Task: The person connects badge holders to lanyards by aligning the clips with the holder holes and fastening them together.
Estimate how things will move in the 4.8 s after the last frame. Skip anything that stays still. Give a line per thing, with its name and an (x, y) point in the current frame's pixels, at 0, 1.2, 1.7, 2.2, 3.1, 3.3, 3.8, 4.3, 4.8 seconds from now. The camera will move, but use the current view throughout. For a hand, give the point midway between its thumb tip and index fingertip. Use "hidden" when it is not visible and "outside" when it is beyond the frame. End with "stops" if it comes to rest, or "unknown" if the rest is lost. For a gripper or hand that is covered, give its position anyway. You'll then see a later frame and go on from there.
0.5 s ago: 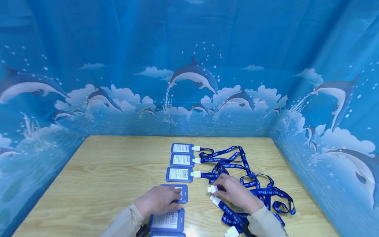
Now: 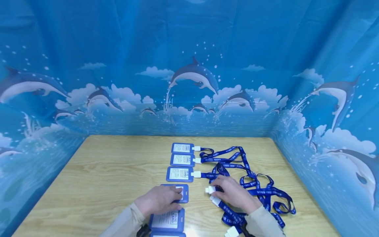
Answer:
blue lanyard with white clip: (260, 192) (257, 192) (253, 191) stops
right hand: (210, 192) (203, 194) (200, 193) (199, 192) (197, 191) (197, 191) (197, 190) (205, 181) (214, 196)

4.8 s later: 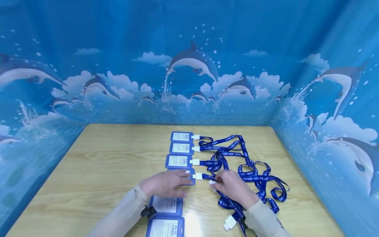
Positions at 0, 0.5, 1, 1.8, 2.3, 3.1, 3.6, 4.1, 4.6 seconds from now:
blue badge holder: (166, 205) (166, 204) (169, 203) (171, 201) (173, 200) (176, 198) (176, 198) stops
left hand: (191, 189) (182, 211) (178, 218) (178, 217) (181, 214) (186, 209) stops
right hand: (212, 184) (212, 189) (212, 190) (211, 190) (210, 191) (207, 193) (205, 195) stops

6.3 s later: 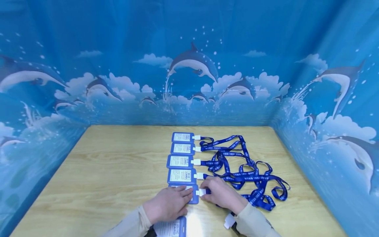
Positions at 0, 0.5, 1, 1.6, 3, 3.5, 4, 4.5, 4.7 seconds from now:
blue badge holder: (168, 229) (168, 229) (168, 229) (168, 229) (168, 229) (168, 229) (174, 227) (180, 226) (180, 225)
left hand: (191, 204) (191, 204) (191, 204) (191, 205) (192, 208) (188, 232) unknown
right hand: (200, 194) (209, 182) (223, 210) (229, 224) (223, 218) (223, 219) (220, 219) stops

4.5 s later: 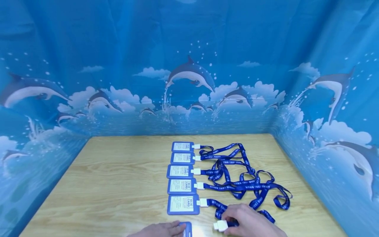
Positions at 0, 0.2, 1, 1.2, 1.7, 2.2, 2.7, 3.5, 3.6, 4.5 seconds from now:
blue badge holder: (176, 232) (177, 231) (178, 229) (178, 230) (177, 229) (178, 229) (179, 228) (181, 223) (182, 222) (181, 217)
left hand: outside outside outside outside outside outside outside outside outside (190, 235)
right hand: (221, 230) (221, 231) (214, 229) (212, 229) (207, 231) (205, 231) (203, 230) (202, 230) (202, 229) (203, 227)

